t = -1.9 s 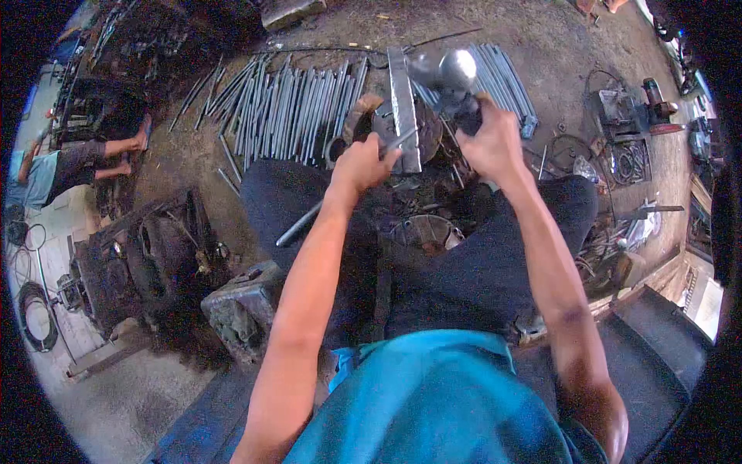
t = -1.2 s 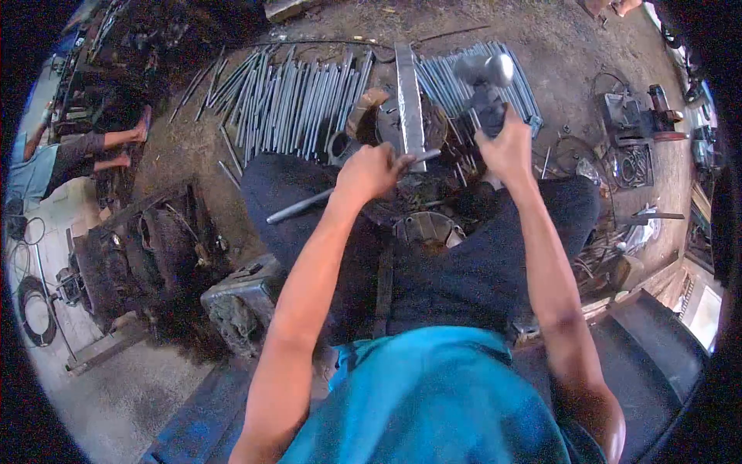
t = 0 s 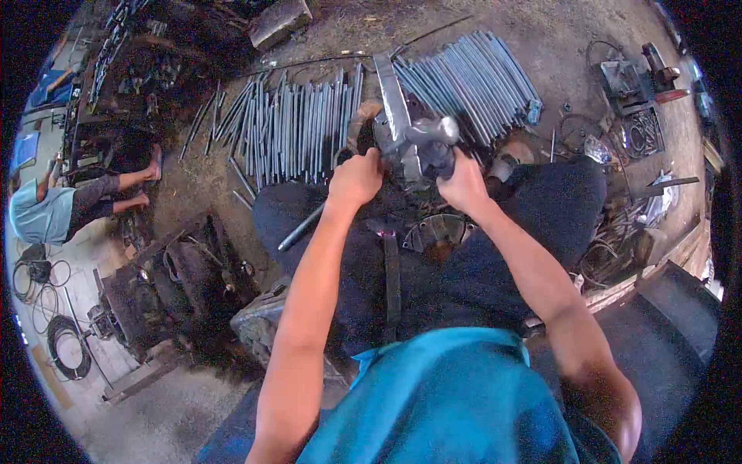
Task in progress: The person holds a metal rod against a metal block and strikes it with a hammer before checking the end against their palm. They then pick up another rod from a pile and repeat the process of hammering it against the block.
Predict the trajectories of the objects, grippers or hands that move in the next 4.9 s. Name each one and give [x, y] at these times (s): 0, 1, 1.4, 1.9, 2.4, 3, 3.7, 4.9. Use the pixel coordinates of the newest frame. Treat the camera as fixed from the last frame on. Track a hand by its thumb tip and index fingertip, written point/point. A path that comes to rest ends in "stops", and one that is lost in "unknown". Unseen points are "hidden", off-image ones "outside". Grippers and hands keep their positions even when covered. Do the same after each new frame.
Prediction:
ball-peen hammer with black wrapped handle: [430, 145] [548, 32] [441, 100] [432, 144] [491, 62] [508, 42] [479, 78] [499, 32]
right hand: [439, 174]/[446, 149] [490, 39]/[504, 29] [451, 138]/[466, 117] [445, 177]/[451, 160] [441, 84]/[449, 76] [449, 49]/[453, 23] [439, 114]/[446, 84] [432, 47]/[446, 13]

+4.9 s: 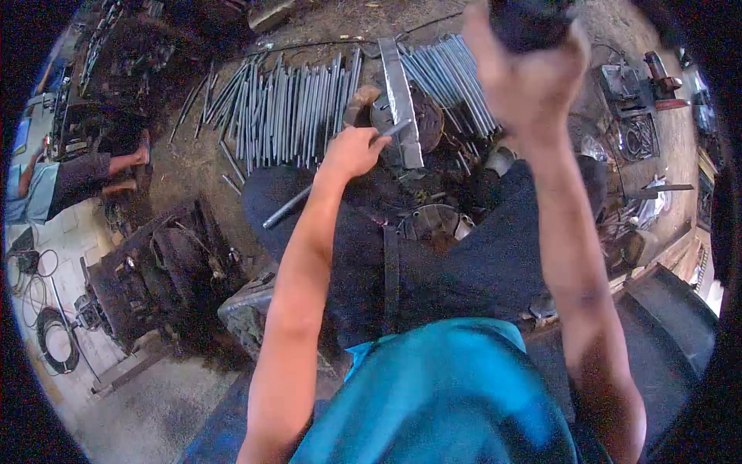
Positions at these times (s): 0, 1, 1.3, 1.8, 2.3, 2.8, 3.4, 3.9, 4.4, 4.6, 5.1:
ball-peen hammer with black wrapped handle: [531, 20] [411, 78] [509, 32] [549, 22] [481, 28] [439, 102] [433, 120] [466, 90] [565, 38] [435, 133] [552, 55]
right hand: [460, 25]/outside [423, 117]/[434, 93] [445, 56]/[458, 36] [483, 33]/[494, 35] [467, 66]/[484, 39] [446, 141]/[455, 126] [441, 151]/[453, 140] [448, 126]/[466, 100] [493, 43]/[502, 43] [437, 172]/[453, 152] [482, 87]/[487, 79]

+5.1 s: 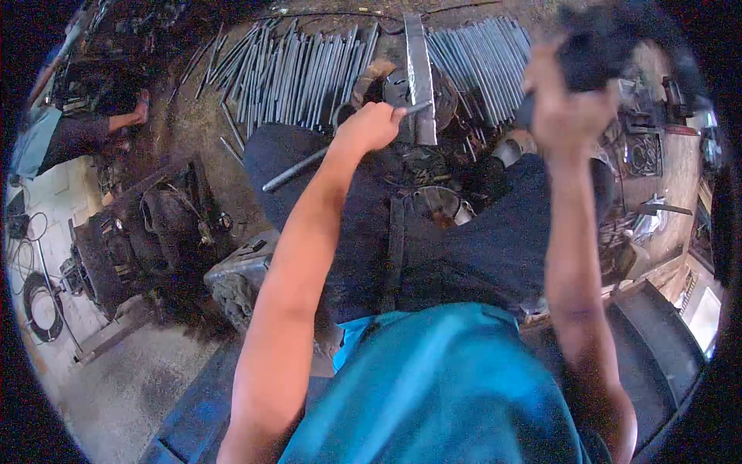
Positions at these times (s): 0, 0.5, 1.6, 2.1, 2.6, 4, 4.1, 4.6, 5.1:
ball-peen hammer with black wrapped handle: [592, 52] [640, 43] [504, 36] [463, 97] [509, 81] [466, 123] [486, 93] [457, 122] [608, 57]
left hand: [401, 110]/[387, 121] [405, 117]/[393, 117] [402, 118]/[385, 123] [399, 116]/[384, 117] [404, 116]/[390, 116] [393, 124]/[390, 118] [401, 119]/[391, 117] [406, 113]/[390, 122] [403, 119]/[387, 120]
right hand: [521, 68]/[526, 62] [609, 15]/[604, 25] [490, 86]/[502, 66] [464, 131]/[476, 114] [476, 115]/[489, 97] [465, 157]/[478, 133] [483, 134]/[497, 111] [464, 143]/[482, 119] [543, 64]/[559, 61]

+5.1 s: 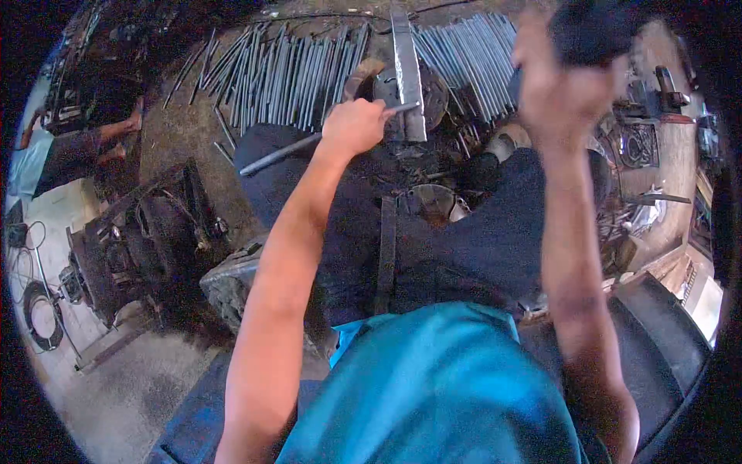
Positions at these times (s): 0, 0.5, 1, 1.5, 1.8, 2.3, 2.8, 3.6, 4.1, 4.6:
ball-peen hammer with black wrapped handle: [591, 31] [586, 23] [481, 110] [440, 131] [444, 130] [435, 135] [421, 152] [449, 133] [466, 57] [440, 121]
gray metal rod: [327, 137] [329, 135] [330, 139] [382, 119] [380, 119] [374, 114] [338, 153] [338, 157] stops
left hand: [390, 114]/[374, 116] [395, 112]/[377, 121] [394, 111]/[378, 124] [396, 91]/[374, 135] [394, 93]/[381, 129] [392, 105]/[391, 119] [389, 121]/[377, 119] [387, 128]/[377, 123] [380, 126]/[373, 130] [377, 124]/[372, 126]
right hand: [525, 44]/[542, 41] outside [474, 152]/[488, 138] [460, 177]/[468, 147] [460, 175]/[468, 145] [449, 171]/[458, 134] [445, 174]/[446, 142] [438, 168]/[440, 158] [454, 100]/[458, 87] [430, 147]/[429, 135]

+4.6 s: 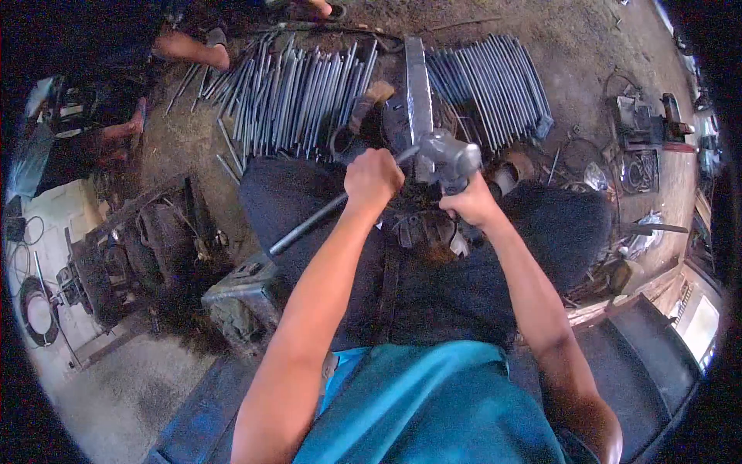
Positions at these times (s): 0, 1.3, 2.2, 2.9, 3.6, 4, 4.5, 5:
ball-peen hammer with black wrapped handle: [451, 168] [449, 162] [486, 140] [528, 106] [526, 95] [459, 171] [557, 136] [654, 92]
right hand: [439, 195]/[439, 181] [460, 185]/[463, 171] [469, 174]/[474, 168] [497, 157]/[504, 142] [488, 150]/[494, 130] [437, 206]/[442, 195] [468, 174]/[482, 156] [553, 124]/[572, 87]

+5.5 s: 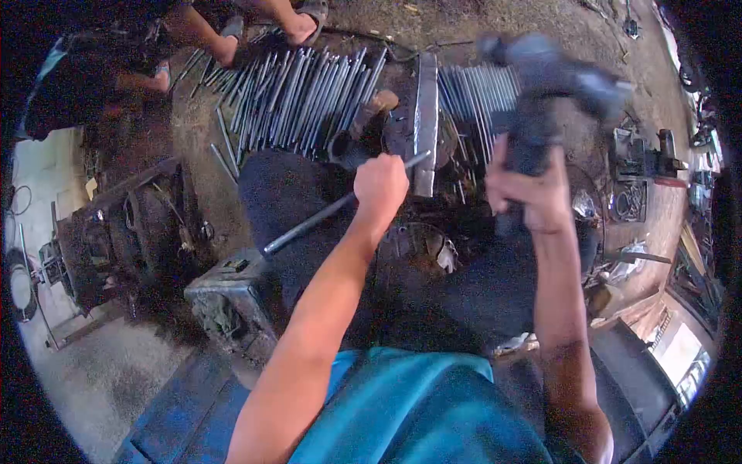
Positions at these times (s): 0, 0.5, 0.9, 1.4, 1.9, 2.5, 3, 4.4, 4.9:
ball-peen hammer with black wrapped handle: [534, 116] [456, 155] [559, 185] [646, 181] [598, 141] [554, 119] [481, 161] [481, 137] [442, 165]
left hand: [399, 166]/[393, 173] [397, 178]/[391, 180] [395, 172]/[389, 172] [396, 176]/[391, 178] [403, 179]/[392, 180] stops
right hand: [491, 181]/[502, 151] [451, 201]/[451, 186] [478, 194]/[497, 176] [544, 189]/[564, 161] [532, 175]/[544, 160] [516, 163]/[524, 140] [466, 203]/[469, 195] [463, 186]/[467, 175] [450, 185]/[457, 175]

